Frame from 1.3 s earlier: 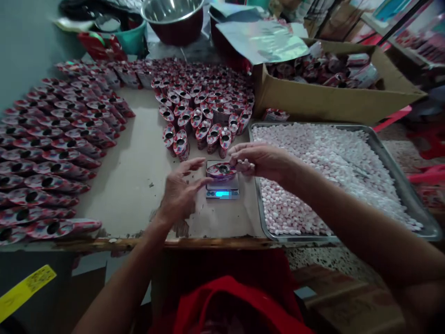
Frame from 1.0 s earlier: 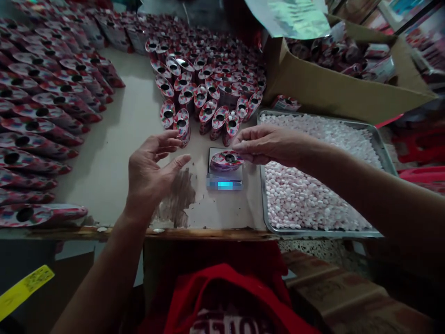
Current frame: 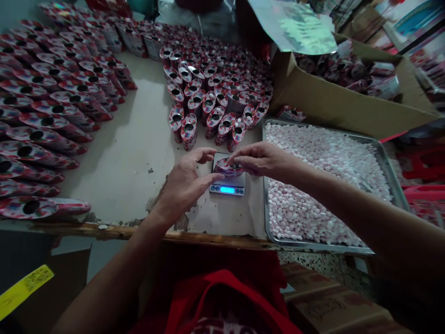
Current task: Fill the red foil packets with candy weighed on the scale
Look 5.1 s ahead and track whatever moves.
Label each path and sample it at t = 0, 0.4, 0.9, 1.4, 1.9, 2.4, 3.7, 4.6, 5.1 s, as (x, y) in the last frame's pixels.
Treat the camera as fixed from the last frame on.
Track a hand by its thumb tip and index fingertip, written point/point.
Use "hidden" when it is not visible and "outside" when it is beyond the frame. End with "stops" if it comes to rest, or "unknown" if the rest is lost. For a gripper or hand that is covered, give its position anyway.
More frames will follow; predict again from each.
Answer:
red foil packet: (228, 168) (229, 169) (234, 166) (230, 171) (210, 164) (56, 194) (63, 191) stops
red foil packet: (237, 133) (237, 133) (237, 133) (237, 133) (237, 133) (237, 138) (226, 167) (231, 165) (230, 166)
left hand: (220, 175)/(216, 153) (218, 176)/(215, 156) (224, 174)/(228, 148) (216, 181)/(217, 156) (210, 167)/(215, 157) (67, 193)/(84, 178) (221, 176)/(216, 149) (228, 176)/(227, 155) (220, 176)/(217, 151)
right hand: (228, 165)/(231, 171) (232, 160)/(233, 162) (287, 156)/(285, 144) (235, 163)/(236, 164) (245, 132)/(245, 137) (253, 143)/(248, 147) (278, 152)/(282, 149) (260, 153)/(260, 159) (232, 166)/(232, 162)

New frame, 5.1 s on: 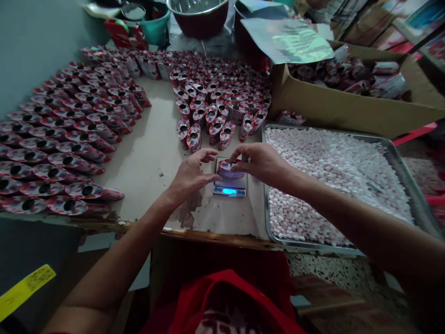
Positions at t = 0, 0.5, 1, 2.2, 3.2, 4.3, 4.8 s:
left hand: (220, 178)/(218, 156) (211, 172)/(208, 156) (221, 177)/(219, 157) (223, 171)/(224, 160) (201, 177)/(201, 163) (223, 176)/(224, 159) (215, 174)/(218, 159)
right hand: (231, 168)/(231, 165) (270, 151)/(270, 147) (252, 168)/(252, 163) (228, 159)/(232, 158) (225, 168)/(223, 165) (243, 164)/(248, 168) (238, 156)/(237, 152)

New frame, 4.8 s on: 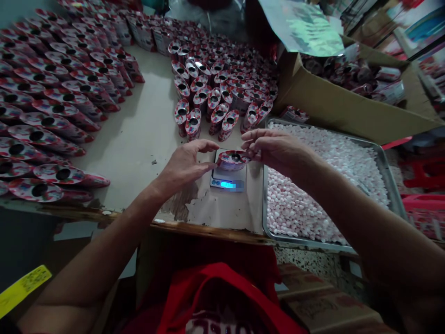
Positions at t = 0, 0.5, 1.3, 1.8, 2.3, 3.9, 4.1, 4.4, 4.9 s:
red foil packet: (232, 160) (232, 160) (234, 160) (66, 165) (79, 170) (74, 160) stops
red foil packet: (193, 123) (193, 123) (193, 123) (192, 129) (228, 161) (235, 158) (258, 150) (351, 127) (312, 150)
left hand: (216, 165)/(220, 150) (214, 167)/(216, 149) (230, 163)/(233, 153) (82, 167)/(101, 157) (100, 164)/(101, 150) (238, 170)/(234, 150) (256, 151)/(263, 141) (337, 144)/(343, 145) (305, 140)/(319, 139)
right hand: (243, 148)/(242, 143) (236, 150)/(237, 146) (253, 124)/(249, 128) (199, 128)/(197, 130) (236, 159)/(239, 164) (330, 151)/(329, 153) (334, 152)/(325, 147) (322, 146)/(324, 141) (310, 151)/(316, 145)

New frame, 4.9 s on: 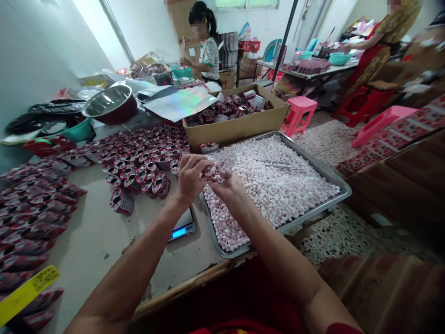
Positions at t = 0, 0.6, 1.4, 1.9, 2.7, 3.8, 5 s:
red foil packet: (216, 173) (162, 213) (162, 212) (162, 212) (159, 215) (174, 207) (35, 285)
red foil packet: (122, 201) (122, 201) (122, 201) (122, 201) (122, 201) (122, 201) (162, 217)
left hand: (207, 170)/(213, 165) (173, 216)/(164, 206) (114, 220)/(104, 210) (154, 223)/(137, 205) (157, 227)/(149, 209) (172, 217)/(171, 204) (100, 252)/(100, 239)
right hand: (221, 171)/(219, 166) (194, 184)/(194, 181) (169, 193)/(166, 193) (172, 185)/(169, 186) (166, 212)/(162, 208) (153, 193)/(155, 192) (174, 211)/(178, 215)

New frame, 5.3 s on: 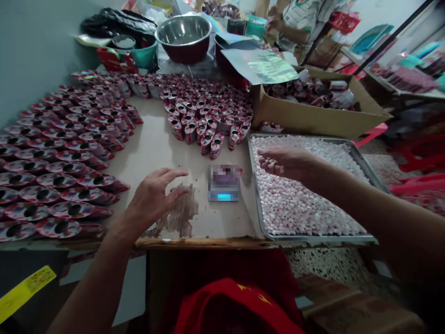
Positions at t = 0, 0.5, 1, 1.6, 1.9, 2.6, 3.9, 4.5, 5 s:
red foil packet: (227, 173) (227, 173) (224, 173) (229, 172) (229, 172) (122, 157) (116, 169) stops
red foil packet: (217, 146) (217, 146) (217, 146) (217, 146) (217, 143) (221, 178) (223, 179) (227, 178) (234, 174)
left hand: (189, 187)/(189, 175) (212, 182)/(213, 160) (215, 184)/(218, 162) (226, 184)/(228, 160) (226, 184)/(227, 157) (141, 153)/(128, 152) (199, 177)/(200, 165) (204, 176)/(205, 163) (232, 180)/(236, 171)
right hand: (253, 156)/(261, 154) (229, 163)/(241, 165) (230, 170)/(227, 171) (234, 138)/(234, 138) (227, 143)/(218, 143) (225, 181)/(231, 180) (231, 169)/(225, 173) (247, 157)/(242, 157) (284, 167)/(286, 171)

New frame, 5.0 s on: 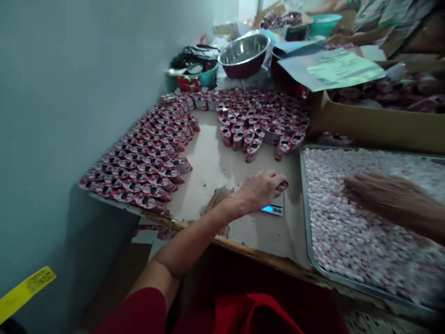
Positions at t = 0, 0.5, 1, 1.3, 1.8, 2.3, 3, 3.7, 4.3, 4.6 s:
red foil packet: (280, 186) (181, 161) (184, 158) stops
red foil packet: (253, 149) (253, 149) (254, 146) (268, 169) (273, 182) (273, 182) (272, 182) (385, 173) (314, 165) (267, 181)
handful of pale pink candies: hidden hidden (409, 174) (349, 178) (320, 172) (303, 177) (331, 164) (370, 193) (345, 191) (318, 183)
left hand: (277, 191)/(282, 182) (193, 155)/(190, 156) (252, 153)/(251, 145) (261, 174)/(264, 163) (247, 178)/(245, 166) (240, 169)/(240, 158) (270, 189)/(266, 171) (386, 182)/(387, 184) (315, 171)/(307, 158) (273, 187)/(266, 175)

